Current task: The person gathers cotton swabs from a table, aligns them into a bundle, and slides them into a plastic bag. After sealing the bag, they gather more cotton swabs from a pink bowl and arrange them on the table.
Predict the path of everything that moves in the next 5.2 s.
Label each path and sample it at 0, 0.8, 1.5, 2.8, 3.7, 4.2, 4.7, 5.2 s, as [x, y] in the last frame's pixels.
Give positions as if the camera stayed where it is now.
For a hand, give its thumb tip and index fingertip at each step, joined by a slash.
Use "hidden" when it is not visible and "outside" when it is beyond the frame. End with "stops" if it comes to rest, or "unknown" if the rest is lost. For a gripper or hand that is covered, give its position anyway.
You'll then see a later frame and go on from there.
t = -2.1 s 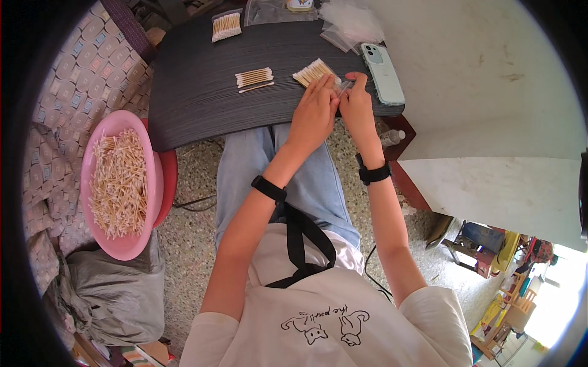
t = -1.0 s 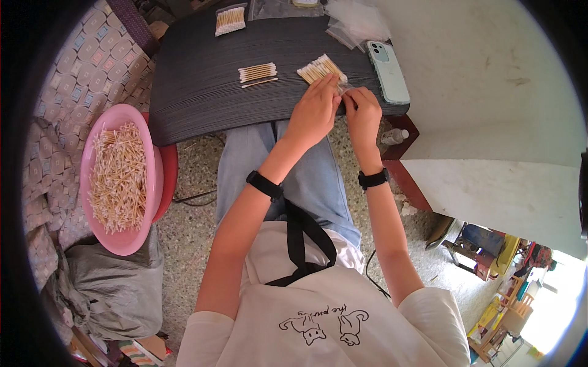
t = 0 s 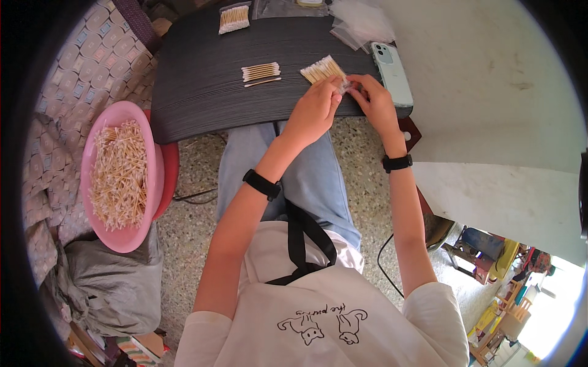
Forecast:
small bundle of cotton swabs: [261, 72] [261, 72] [261, 72] [262, 75] [263, 82] [270, 101] [283, 117] [289, 122]
left hand: [341, 95]/[334, 91] [339, 95]/[333, 93] [342, 98]/[337, 91] [255, 79]/[259, 67] [256, 87]/[256, 78] [267, 106]/[260, 102] [275, 127]/[289, 107] [285, 129]/[294, 117]
right hand: [346, 94]/[348, 79] [344, 92]/[349, 80] [353, 84]/[350, 73] [270, 76]/[268, 73] [277, 86]/[273, 82] [287, 105]/[278, 95] [287, 123]/[284, 127] [296, 126]/[294, 120]

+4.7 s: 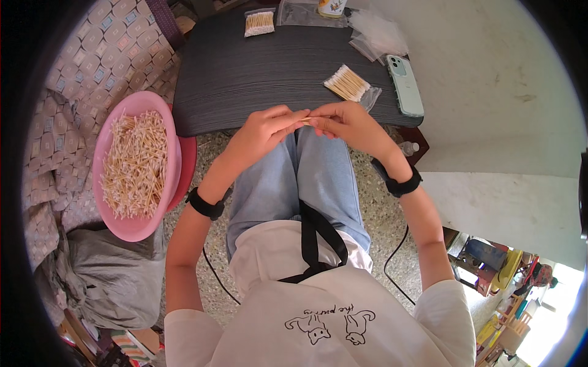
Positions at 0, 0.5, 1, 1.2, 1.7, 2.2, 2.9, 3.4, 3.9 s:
clear plastic bag of cotton swabs: [352, 87] [352, 87] [352, 87] [352, 87] [352, 87] [341, 84] [338, 90] stops
small bundle of cotton swabs: [306, 119] [312, 125] [325, 128] [329, 133] [388, 112] [359, 113] [352, 113] [347, 110] hidden
left hand: [298, 129]/[312, 110] [307, 131]/[316, 121] [318, 128]/[325, 125] [323, 129]/[328, 131] [327, 130]/[332, 130] [346, 108]/[339, 98] [347, 113]/[343, 108] [345, 115]/[342, 108] [344, 115]/[344, 97]
right hand: [310, 125]/[306, 130] [318, 129]/[315, 123] [332, 130]/[324, 128] [335, 137]/[332, 132] [396, 117]/[395, 117] [368, 118]/[368, 117] [361, 119]/[360, 119] [352, 113]/[353, 113] [349, 110]/[350, 112]

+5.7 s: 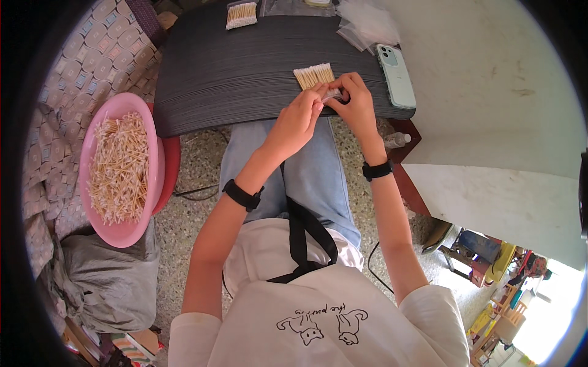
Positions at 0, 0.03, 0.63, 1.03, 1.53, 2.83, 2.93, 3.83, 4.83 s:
clear plastic bag of cotton swabs: [317, 80] [317, 80] [335, 116] [311, 102] [306, 88] [296, 87] [297, 88] [296, 100] [299, 94]
left hand: [323, 103]/[317, 101] [323, 102]/[317, 99] [310, 97]/[293, 72] [306, 107]/[301, 95] [296, 95]/[298, 78] [282, 72]/[288, 75] [291, 74]/[291, 76] [291, 82]/[297, 79] [284, 83]/[291, 80]
right hand: [325, 99]/[332, 87] [326, 98]/[332, 87] [355, 96]/[343, 88] [322, 111]/[319, 92] [309, 95]/[308, 78] [314, 73]/[300, 73] [311, 76]/[298, 76] [298, 91]/[295, 86] [314, 86]/[312, 83]

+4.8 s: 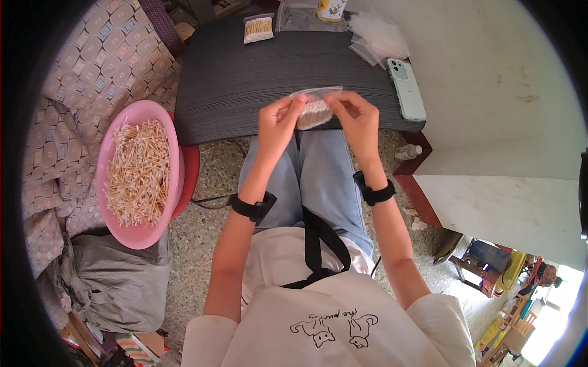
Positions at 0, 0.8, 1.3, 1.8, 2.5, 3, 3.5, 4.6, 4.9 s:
clear plastic bag of cotton swabs: [315, 108] [366, 76] stops
handful of loose cotton swabs: hidden hidden hidden hidden [122, 182] [111, 177] [94, 176] [253, 76] [259, 71]
left hand: [301, 97]/[307, 94] [255, 118]/[269, 118] [153, 181]/[145, 168] [160, 203]/[144, 166] [128, 184]/[121, 174] [115, 178]/[110, 169] [97, 177]/[95, 168] [250, 61]/[246, 55] [261, 67]/[256, 53]
right hand: [329, 100]/[327, 97] [388, 65]/[393, 65] [340, 96]/[338, 91] stops

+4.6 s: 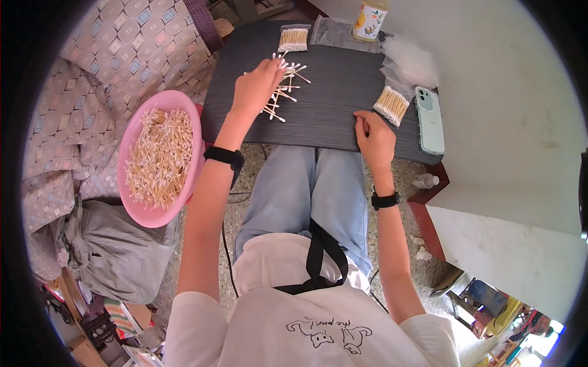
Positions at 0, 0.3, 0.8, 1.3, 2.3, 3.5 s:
few loose cotton swabs: hidden hidden hidden hidden [298, 99] [332, 103]
left hand: [282, 70]/[279, 64] [291, 77]/[289, 63] [292, 119]/[276, 76] [276, 88]/[272, 68] [281, 92]/[286, 74] [330, 123]/[333, 94]
right hand: [360, 119]/[358, 115] [359, 120]/[357, 115] [342, 120]/[341, 111] [284, 108]/[287, 85] [315, 101]/[315, 96] [334, 113]/[329, 100]

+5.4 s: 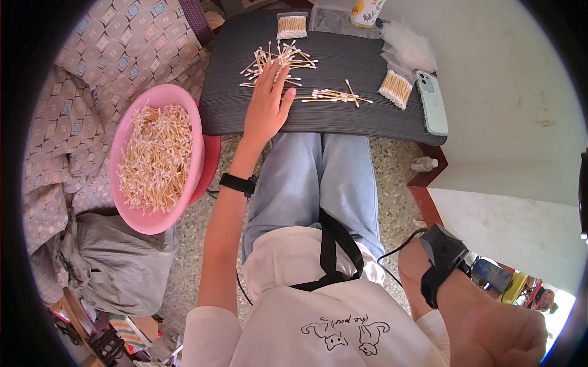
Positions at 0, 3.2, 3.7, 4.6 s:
left hand: [295, 88]/[288, 65] [340, 115]/[341, 90] [338, 113]/[338, 88] unknown

